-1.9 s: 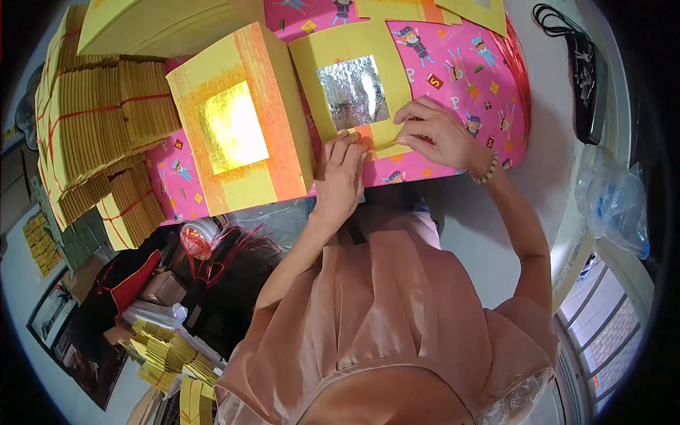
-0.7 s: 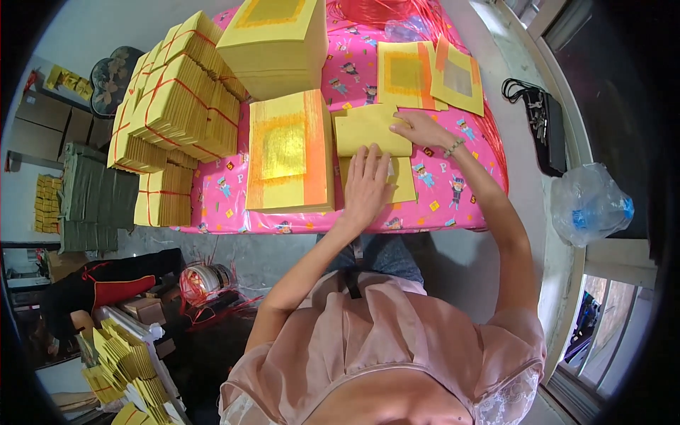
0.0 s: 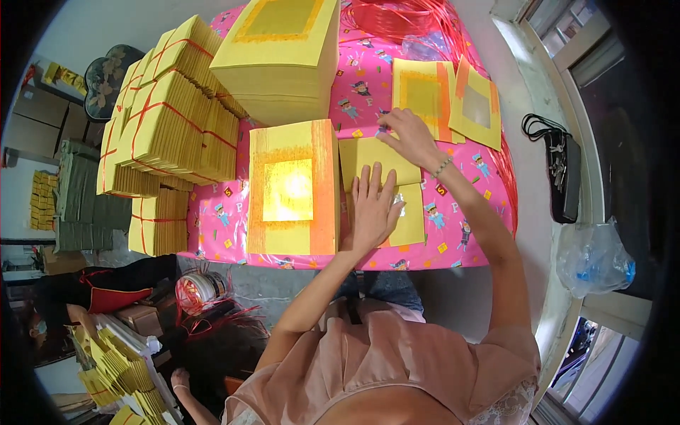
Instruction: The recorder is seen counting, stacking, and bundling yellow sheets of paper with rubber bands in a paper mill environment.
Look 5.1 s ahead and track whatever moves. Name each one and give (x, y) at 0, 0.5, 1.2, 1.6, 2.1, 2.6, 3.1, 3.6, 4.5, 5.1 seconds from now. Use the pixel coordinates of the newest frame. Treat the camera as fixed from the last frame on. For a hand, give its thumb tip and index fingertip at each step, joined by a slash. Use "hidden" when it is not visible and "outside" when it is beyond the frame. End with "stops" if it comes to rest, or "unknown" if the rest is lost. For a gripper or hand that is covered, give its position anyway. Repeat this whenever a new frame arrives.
batch of yellow joss paper sheets with silver foil: (379, 160) (379, 162) (377, 158) (378, 157) (378, 159) (378, 161) (378, 162) (389, 170) (465, 202) (471, 204)
batch of yellow joss paper sheets with silver foil: (407, 216) (407, 216) (407, 216) (407, 216) (407, 216) (407, 216) (407, 216) (407, 216) (407, 216) (381, 197)
right hand: (381, 135)/(386, 123) (372, 147)/(373, 138) (391, 173)/(389, 155) (396, 210)/(397, 175) (390, 217)/(391, 176) (392, 208)/(387, 179) (396, 180)/(392, 168) (419, 185)/(420, 168) (474, 207)/(483, 191) (409, 235)/(410, 228)

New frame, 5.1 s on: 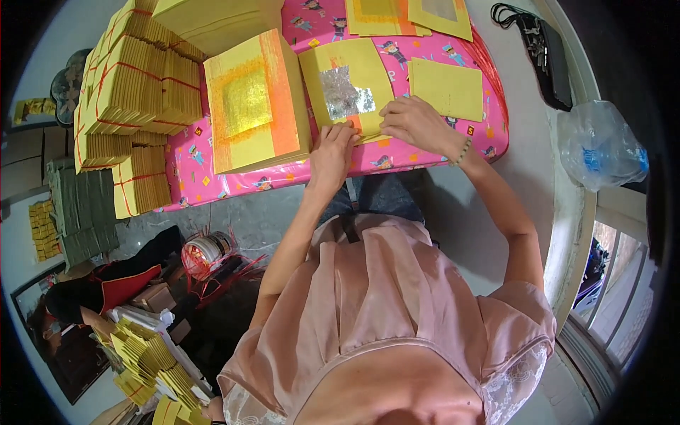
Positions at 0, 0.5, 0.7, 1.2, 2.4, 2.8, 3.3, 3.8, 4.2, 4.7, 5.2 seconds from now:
batch of yellow joss paper sheets with silver foil: (346, 91) (348, 92) (347, 93) (347, 91) (341, 86) (331, 70) (333, 59) (332, 54) (330, 51) (332, 52) (329, 45)
left hand: (356, 138)/(354, 132) (353, 135)/(352, 129) (353, 135)/(352, 129) (358, 146)/(355, 132) (357, 139)/(357, 124) (355, 127)/(363, 107) (367, 116)/(363, 87) (374, 105)/(357, 71) (371, 105)/(357, 73) stops
right hand: (389, 133)/(389, 127) (388, 127)/(390, 123) (388, 130)/(390, 124) (389, 138)/(390, 122) (386, 124)/(383, 119) (377, 108)/(375, 101) (363, 65)/(361, 57) (353, 53)/(356, 43) (341, 51)/(340, 41) (343, 56)/(339, 47) (378, 103)/(367, 77)

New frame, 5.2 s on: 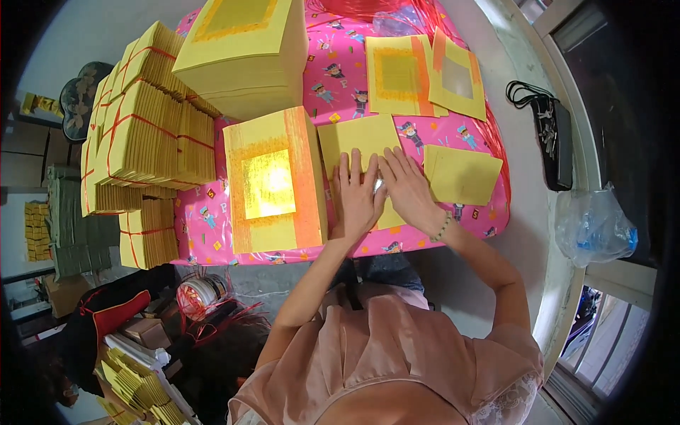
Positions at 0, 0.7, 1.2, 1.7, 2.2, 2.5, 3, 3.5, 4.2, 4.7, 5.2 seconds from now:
batch of yellow joss paper sheets with silver foil: (359, 142) (360, 142) (358, 143) (358, 142) (357, 143) (411, 150) (453, 168) (451, 168) (452, 170) (461, 166) (461, 166)
batch of yellow joss paper sheets with silver foil: (390, 216) (390, 216) (390, 216) (390, 216) (390, 216) (390, 216) (390, 216) (390, 216) (390, 216) (390, 216) (365, 187)
right hand: (391, 184)/(383, 158) (379, 197)/(378, 163) (376, 197)/(376, 162) (375, 167)/(376, 149) (383, 171)/(382, 152) (447, 172)/(465, 146) (477, 185)/(485, 176) (473, 182)/(484, 172) (451, 185)/(461, 161) (424, 212)/(424, 186) (403, 221)/(398, 202)

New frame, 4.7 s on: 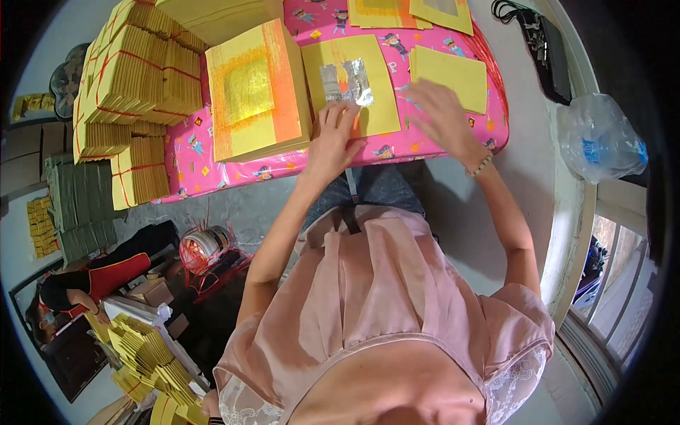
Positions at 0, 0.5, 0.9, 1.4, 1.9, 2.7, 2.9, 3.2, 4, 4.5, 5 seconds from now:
batch of yellow joss paper sheets with silver foil: (347, 86) (342, 84) (344, 92) (365, 111) (390, 125) (421, 128) (419, 141) (413, 141) (425, 148) (425, 151) (433, 158)
left hand: (363, 141)/(357, 108) (356, 130)/(355, 118) (358, 137)/(356, 131) (355, 121)/(351, 121) (353, 117)/(368, 119) (318, 113)/(330, 118) (305, 108)/(315, 115) (292, 99)/(306, 103) (292, 107)/(305, 114) (294, 105)/(304, 112) (299, 108)/(310, 112)
right hand: (415, 117)/(411, 89) (394, 131)/(386, 110) (396, 122)/(396, 114) (419, 105)/(419, 96) (390, 126)/(379, 112) (412, 109)/(449, 60) (396, 101)/(411, 47) (389, 98)/(390, 76) (399, 92)/(413, 82) (403, 109)/(410, 95) (415, 95)/(420, 100)

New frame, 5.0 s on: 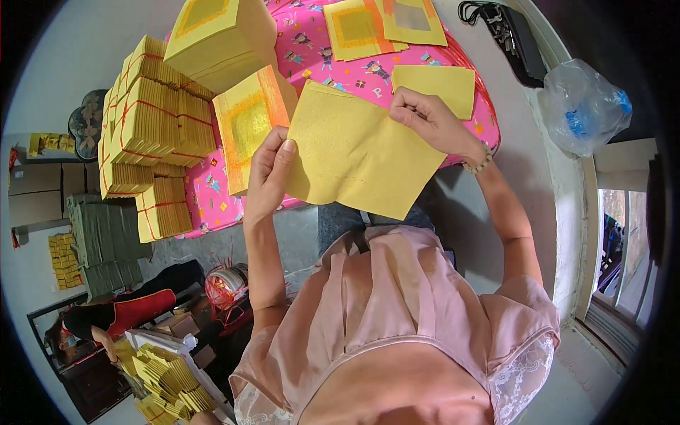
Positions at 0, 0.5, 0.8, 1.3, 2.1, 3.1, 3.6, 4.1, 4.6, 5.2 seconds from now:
batch of yellow joss paper sheets with silver foil: (361, 152) (395, 172) (385, 165) (355, 151) (355, 138) (381, 164) (395, 167) (366, 137) (375, 154) (357, 163)
left hand: (292, 141)/(303, 143) (331, 147)/(349, 138) (320, 148)/(339, 133) (281, 134)/(293, 120) (276, 147)/(285, 134) (329, 154)/(338, 158) (346, 154)/(354, 158) (305, 139)/(315, 125) (346, 161)/(358, 151) (305, 153)/(318, 146)
right hand: (392, 113)/(398, 117) (395, 97)/(405, 110) (390, 102)/(393, 105) (430, 123)/(420, 117) (427, 96)/(412, 85) (375, 116)/(364, 116) (377, 99)/(388, 115) (424, 129)/(425, 114) (394, 154)/(376, 135) (386, 143)/(404, 95)

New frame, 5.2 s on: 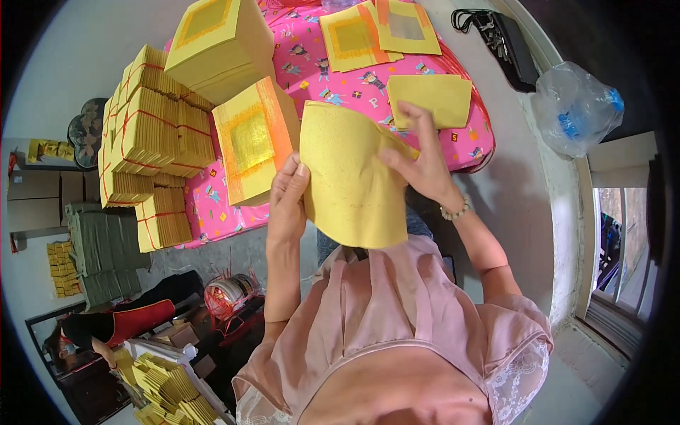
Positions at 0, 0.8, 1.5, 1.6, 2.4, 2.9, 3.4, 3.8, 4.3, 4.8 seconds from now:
batch of yellow joss paper sheets with silver foil: (354, 173) (353, 181) (384, 193) (384, 195) (368, 144) (380, 153) (388, 157) (388, 157) (373, 144) (373, 136)
left hand: (303, 164)/(316, 157) (288, 159)/(300, 146) (379, 173)/(407, 172) (381, 169)/(411, 169) (342, 154)/(347, 152) (358, 155)/(343, 141) (372, 155)/(363, 134) (371, 153)/(361, 130) (356, 127)/(353, 111) (357, 131)/(350, 111)
right hand: (382, 153)/(399, 105) (386, 136)/(390, 143) (379, 119)/(375, 132) (378, 123)/(373, 131) (378, 161)/(386, 126) (391, 149)/(397, 123) (398, 145)/(402, 122) (396, 152)/(402, 124) (386, 135)/(381, 124) (387, 142)/(386, 123)

